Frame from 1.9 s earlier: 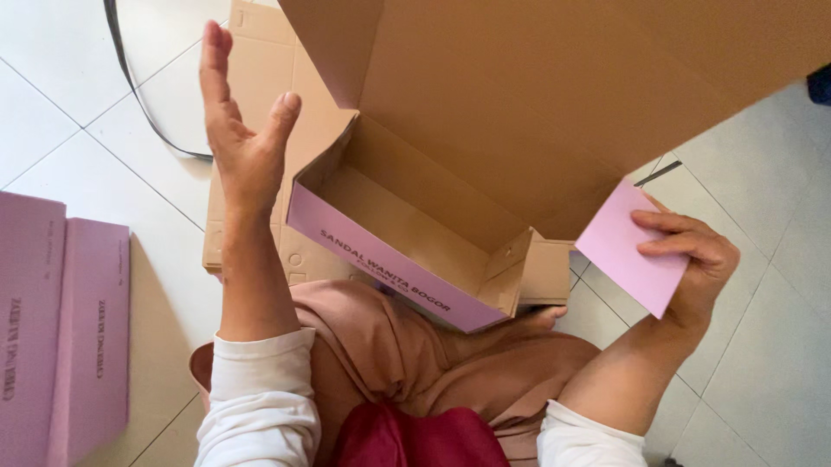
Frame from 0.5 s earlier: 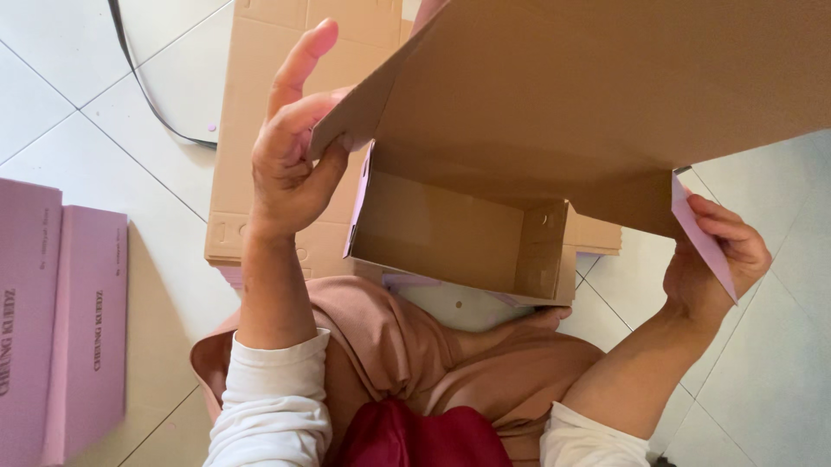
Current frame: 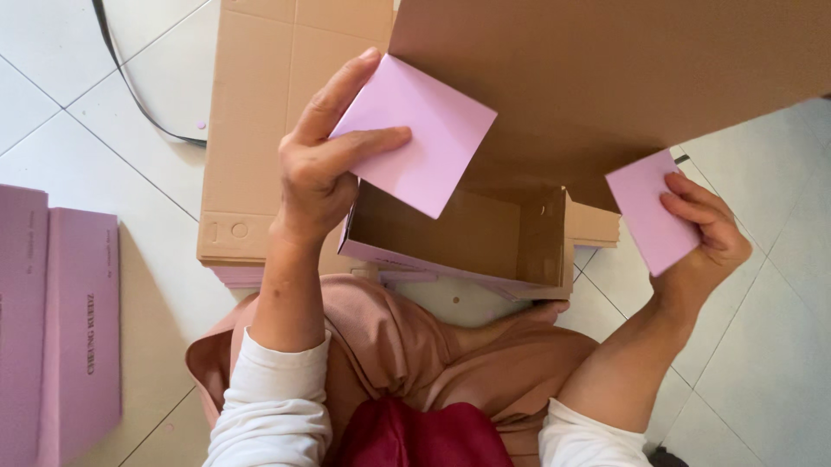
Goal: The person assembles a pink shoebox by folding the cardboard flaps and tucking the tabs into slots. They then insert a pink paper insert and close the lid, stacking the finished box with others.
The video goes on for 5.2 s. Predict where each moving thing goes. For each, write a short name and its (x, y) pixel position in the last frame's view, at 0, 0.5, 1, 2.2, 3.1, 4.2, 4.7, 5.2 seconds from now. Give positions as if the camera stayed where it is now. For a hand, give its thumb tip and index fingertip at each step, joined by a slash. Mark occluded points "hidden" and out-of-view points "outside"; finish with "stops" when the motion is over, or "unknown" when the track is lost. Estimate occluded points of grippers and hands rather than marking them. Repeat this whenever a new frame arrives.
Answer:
pink shoebox: (487, 175) (495, 180) (496, 181) (506, 179) (509, 194) (493, 218) (487, 205) (489, 191)
left hand: (376, 143)/(404, 130) (411, 197)/(432, 146) (420, 203)/(433, 148) (420, 214)/(334, 61) (412, 211)/(367, 89) (419, 132)/(392, 129) (416, 136)/(389, 126) (424, 182)/(400, 120)
right hand: (662, 201)/(666, 199) (615, 200)/(621, 188) (575, 223)/(612, 191) (605, 247)/(724, 167) (688, 212)/(703, 171) (683, 332)/(643, 219) (589, 318)/(640, 188) (574, 239)/(619, 172)

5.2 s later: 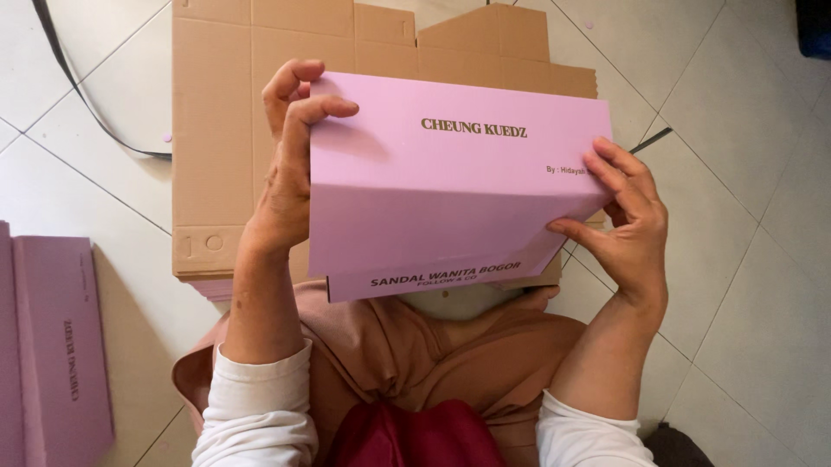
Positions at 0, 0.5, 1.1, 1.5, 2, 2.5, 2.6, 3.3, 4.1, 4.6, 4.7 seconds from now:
pink shoebox: (452, 185) (456, 182) (453, 174) (452, 180) (440, 167) (442, 160) (443, 158) (436, 156) (366, 173) (356, 192) (356, 199)
left hand: (385, 182)/(349, 121) (312, 279)/(302, 83) (362, 145)/(344, 117) (340, 142)/(334, 137) (326, 167)/(330, 126) (340, 183)/(329, 116) (345, 188)/(325, 114) (369, 207)/(330, 118) (282, 155)/(293, 115) (349, 190)/(344, 147) (362, 205)/(357, 164)
right hand: (545, 227)/(583, 156) (565, 202)/(607, 159) (588, 169)/(603, 169) (590, 175)/(596, 183) (553, 175)/(562, 164) (567, 169)/(566, 146) (568, 168)/(567, 143) (543, 171)/(556, 148) (409, 305)/(469, 229) (385, 334)/(454, 265) (383, 335)/(446, 273)

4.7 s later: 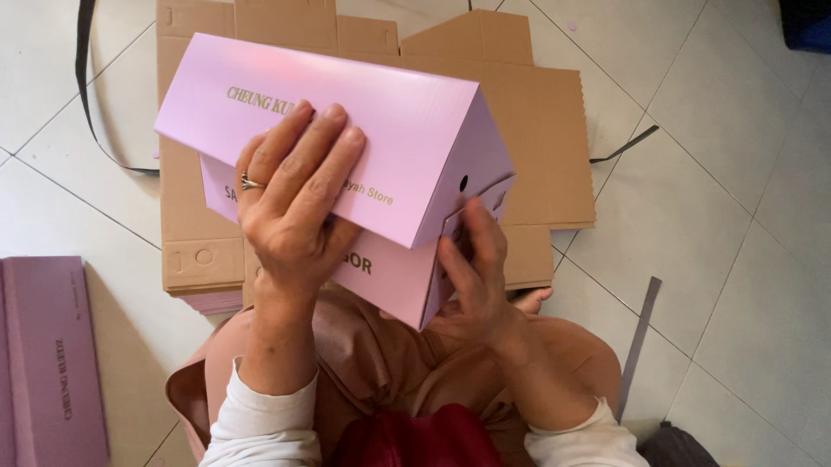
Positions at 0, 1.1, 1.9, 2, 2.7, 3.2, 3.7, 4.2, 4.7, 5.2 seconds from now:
pink shoebox: (351, 169) (267, 209) (260, 216) (265, 211) (330, 164) (347, 156) (384, 159) (385, 174) (348, 198) (339, 230)
left hand: (357, 173)/(350, 129) (170, 166)/(133, 134) (171, 183)/(110, 164) (189, 182)/(138, 163) (386, 181)/(395, 148) (424, 185)/(439, 157) (457, 228)/(476, 200) (302, 148)/(243, 98) (246, 147)/(165, 92) (211, 306)/(135, 111)
right hand: (383, 309)/(442, 239) (389, 399)/(374, 382) (426, 391)/(407, 315) (426, 390)/(408, 298) (456, 304)/(495, 170) (483, 252)/(511, 199) (484, 300)/(491, 178) (469, 304)/(489, 187) (431, 339)/(460, 233) (486, 341)/(483, 243)

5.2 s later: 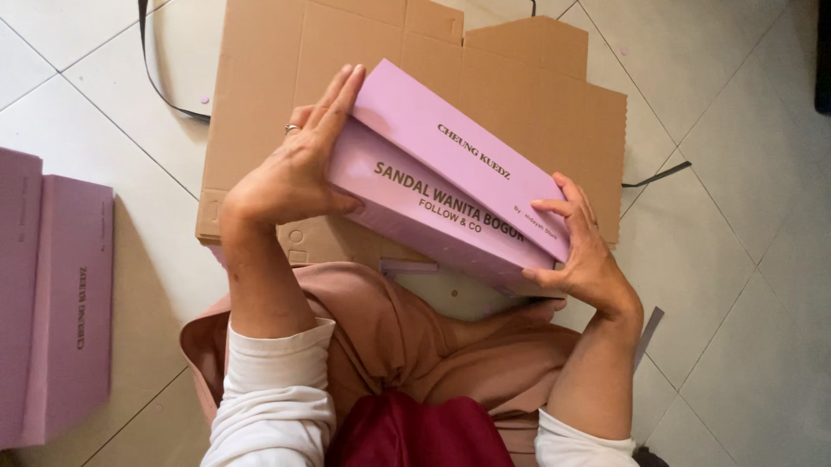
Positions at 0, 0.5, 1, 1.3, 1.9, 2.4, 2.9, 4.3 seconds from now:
pink shoebox: (448, 175) (452, 180) (443, 178) (426, 183) (403, 186) (394, 199) (394, 201) (334, 163)
left hand: (354, 211)/(360, 70) (373, 186)/(370, 98) (376, 164)/(362, 95) (358, 156)/(334, 94) (315, 159)/(277, 101) (297, 184)/(253, 132) (263, 225)/(240, 214) (250, 147)/(127, 62)
right hand: (525, 276)/(536, 206) (536, 261)/(543, 199) (528, 245)/(547, 193) (525, 238)/(542, 202) (498, 246)/(514, 220) (465, 261)/(476, 243) (465, 237)/(533, 191) (397, 182)/(482, 116)

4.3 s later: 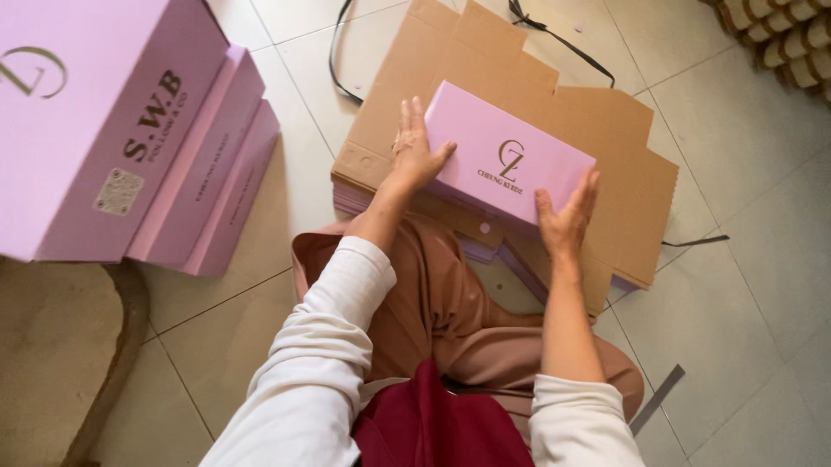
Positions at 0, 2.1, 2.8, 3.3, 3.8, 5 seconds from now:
right hand: (536, 179)/(595, 155) (612, 278)/(622, 251) (494, 270)/(510, 216) (466, 257)/(472, 211) (466, 259)/(474, 215) (469, 266)/(477, 241)

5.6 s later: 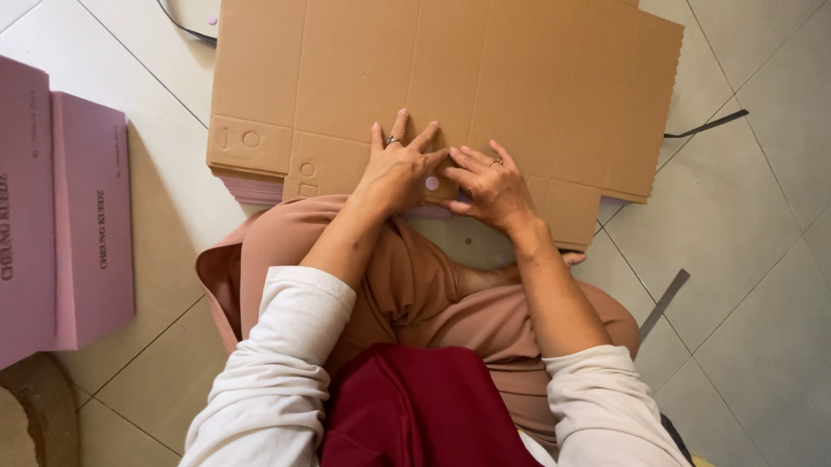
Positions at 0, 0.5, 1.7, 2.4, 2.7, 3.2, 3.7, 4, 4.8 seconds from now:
flat brown and pink cardboard box blank: (444, 75) (442, 70) (443, 54) (459, 54) (460, 59) (461, 63) (460, 63) (415, 57) (393, 52)
left hand: (419, 200)/(444, 147) (427, 174)/(441, 159) (436, 168)/(442, 134) (432, 127)/(421, 119) (440, 135)/(423, 124) (442, 137)/(416, 112) (438, 134)/(416, 111) (381, 117)/(358, 106) (427, 133)/(423, 140)
right hand: (447, 205)/(445, 174) (456, 200)/(451, 165) (463, 164)/(456, 139) (475, 133)/(480, 126) (471, 132)/(487, 146) (465, 136)/(488, 139) (463, 154)/(492, 130) (479, 215)/(496, 125) (542, 156)/(552, 144)

